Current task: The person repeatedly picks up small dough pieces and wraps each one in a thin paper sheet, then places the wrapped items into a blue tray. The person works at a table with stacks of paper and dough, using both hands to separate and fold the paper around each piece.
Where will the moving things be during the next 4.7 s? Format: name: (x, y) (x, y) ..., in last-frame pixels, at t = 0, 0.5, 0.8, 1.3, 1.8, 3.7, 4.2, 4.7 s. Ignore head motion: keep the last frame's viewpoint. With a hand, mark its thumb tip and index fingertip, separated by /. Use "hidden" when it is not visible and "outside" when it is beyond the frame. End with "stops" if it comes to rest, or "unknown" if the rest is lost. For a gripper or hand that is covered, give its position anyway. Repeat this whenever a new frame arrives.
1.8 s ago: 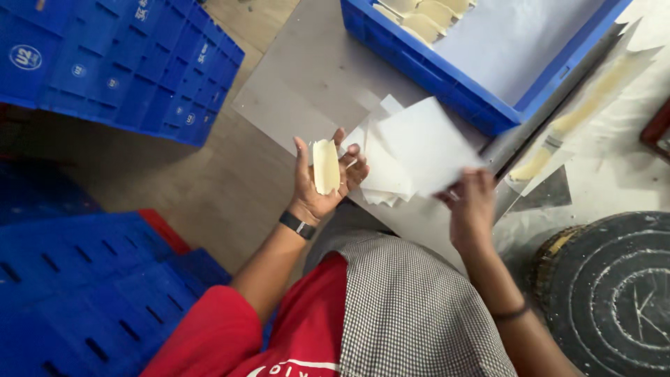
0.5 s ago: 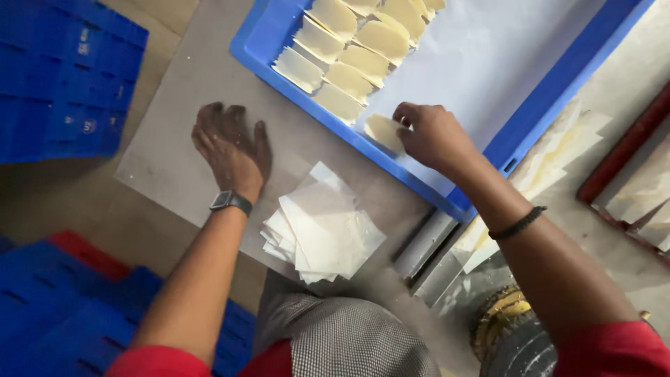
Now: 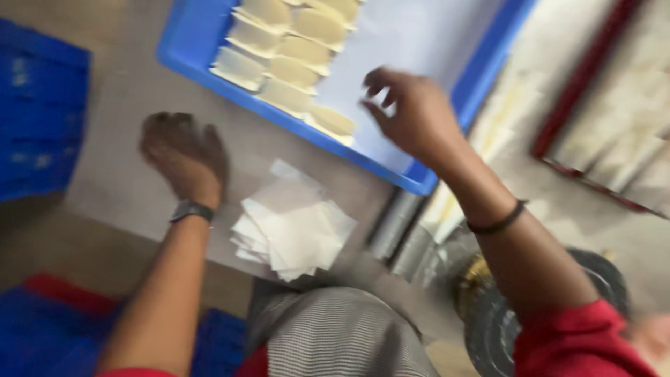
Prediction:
curved pale yellow piece: (439, 209) (439, 209) (432, 230) (348, 300) (375, 285) (421, 68) hidden hidden
white paper square: hidden (442, 192) (434, 222) (355, 288) (392, 276) (289, 222) stops
left hand: (212, 132)/(185, 120) (207, 121)/(186, 110) (216, 154)/(209, 145) (346, 287)/(358, 253) (338, 274)/(319, 221) (234, 182)/(197, 161) (228, 193)/(206, 182) (221, 187)/(204, 177)
right hand: (381, 104)/(381, 88) (459, 194)/(464, 201) (449, 240)/(449, 245) (385, 291)/(380, 294) (414, 300)/(405, 294) (427, 75)/(435, 68) unknown

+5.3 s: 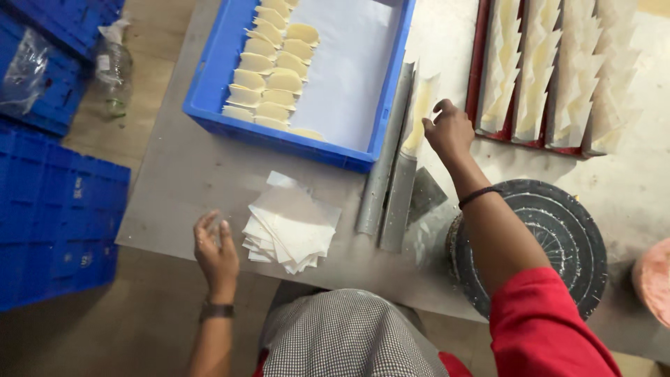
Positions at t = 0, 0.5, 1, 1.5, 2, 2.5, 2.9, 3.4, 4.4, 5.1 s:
curved pale yellow piece: (414, 138) (421, 144) (344, 252) (333, 250) (323, 253) (227, 254) (293, 249) (336, 249) (332, 109) (307, 127)
white paper square: (418, 138) (424, 143) (347, 247) (346, 245) (349, 253) (323, 205) (290, 218) stops
left hand: (224, 222)/(213, 213) (245, 242)/(247, 229) (344, 232)/(343, 222) (313, 226)/(334, 225) (330, 243)/(327, 212) (175, 240)/(230, 198) (239, 215)/(313, 190) (293, 218)/(346, 216) (241, 205)/(221, 193) (248, 208)/(228, 193)
right hand: (424, 120)/(437, 112) (439, 124)/(436, 129) (358, 249)/(360, 247) (376, 233)/(371, 232) (369, 235)/(354, 225) (358, 212)/(355, 215) (327, 256)/(330, 250) (366, 243)/(367, 245) (343, 111)/(340, 103) (351, 105)/(351, 99)

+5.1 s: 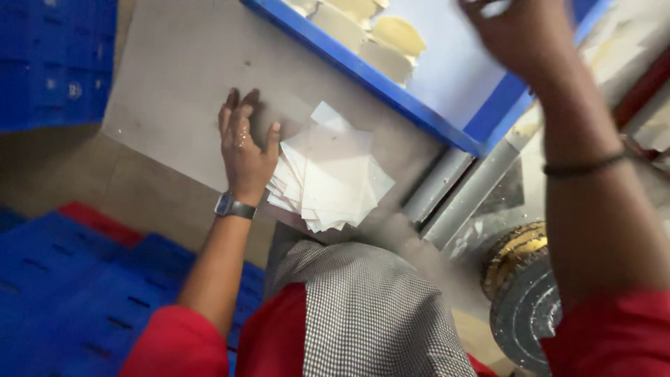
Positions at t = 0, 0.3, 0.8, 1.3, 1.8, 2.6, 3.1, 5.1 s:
curved pale yellow piece: (529, 118) (529, 118) (504, 154) (382, 265) (385, 250) (243, 224) (367, 228) (419, 4)
white paper square: (533, 120) (533, 120) (507, 154) (386, 249) (403, 244) (328, 182) stops
left hand: (277, 123)/(255, 95) (271, 117)/(256, 94) (269, 110)/(252, 92) (385, 215)/(388, 183) (361, 209)/(355, 160) (214, 184)/(276, 156) (323, 184)/(371, 169) (273, 119)/(232, 87)
right hand: (473, 11)/outside (624, 64)/(616, 78) (516, 135)/(515, 148) (408, 238)/(404, 234) (423, 243)/(413, 233) (383, 187)/(379, 185) (360, 233)/(355, 229) outside

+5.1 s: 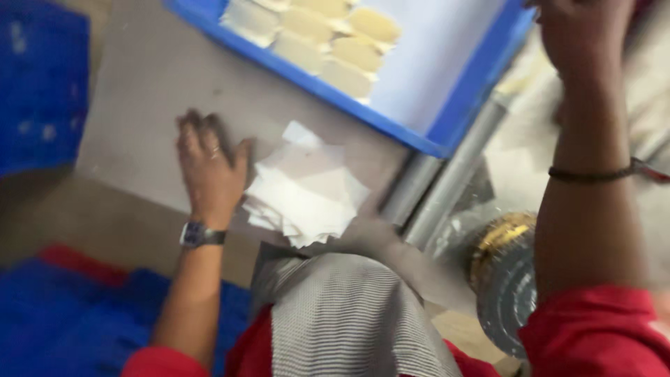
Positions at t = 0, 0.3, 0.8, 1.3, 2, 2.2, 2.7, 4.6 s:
curved pale yellow piece: (511, 77) (511, 77) (456, 160) (366, 213) (352, 200) (346, 212) (203, 206) hidden
white paper square: (516, 78) (516, 78) (461, 162) (376, 209) (392, 220) (400, 245) (336, 145) (305, 183)
left hand: (249, 141)/(205, 114) (262, 163)/(249, 136) (372, 212)/(381, 178) (362, 205)/(384, 194) (376, 218)/(359, 162) (356, 225)/(363, 178) (144, 194)/(213, 151) (242, 114)/(224, 96)
right hand: outside/(541, 0) (542, 56)/(545, 76) (484, 189)/(480, 191) (406, 203)/(391, 206) (414, 226)/(398, 211) (439, 251)/(415, 223) (363, 181)/(354, 186) unknown

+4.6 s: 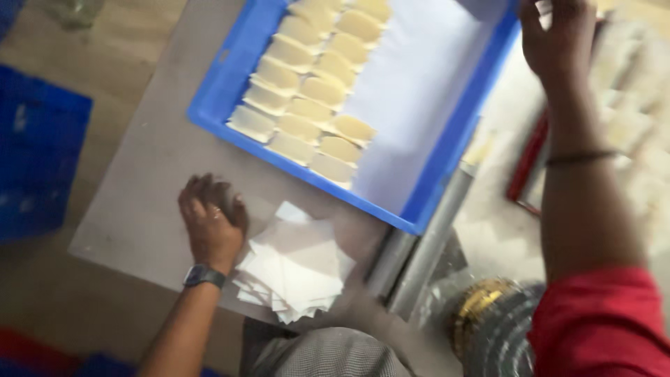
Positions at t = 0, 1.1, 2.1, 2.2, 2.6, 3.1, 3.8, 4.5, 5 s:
curved pale yellow piece: (476, 150) (476, 150) (353, 315) (352, 319) (374, 320) (311, 313) (286, 334) (425, 66) outside
white paper square: (479, 148) (475, 138) (366, 319) (366, 319) (390, 317) (388, 344) (300, 263) stops
left hand: (238, 196)/(223, 182) (268, 274)/(271, 263) (353, 313)/(371, 295) (338, 305)/(361, 294) (348, 298)/(320, 250) (318, 308)/(332, 263) (250, 316)/(315, 262) (235, 196)/(203, 175) (240, 204)/(216, 186)

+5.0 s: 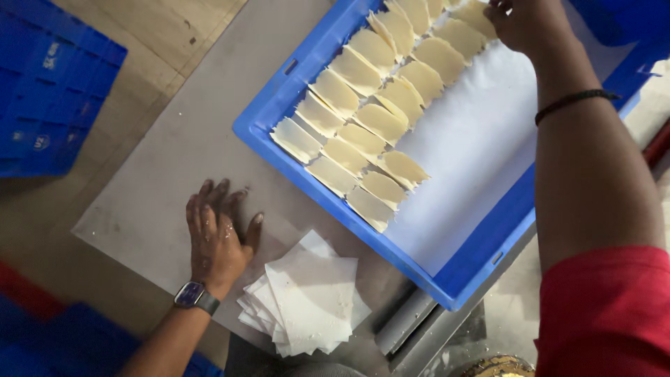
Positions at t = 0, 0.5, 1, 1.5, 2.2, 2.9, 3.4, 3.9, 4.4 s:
paper square with pale yellow piece: hidden hidden (628, 312) (628, 312) (628, 312) (628, 312) (628, 312) (650, 293) outside
left hand: (259, 215)/(238, 191) (258, 205)/(240, 183) (243, 179)/(225, 160) outside outside (422, 376)/(436, 356) outside/(390, 356) (360, 356)/(364, 331) (358, 360)/(360, 334)
right hand: (483, 7)/outside (577, 231)/(575, 227) outside outside outside outside (579, 252)/(590, 254) (603, 252)/(610, 254) (648, 221)/(649, 225)

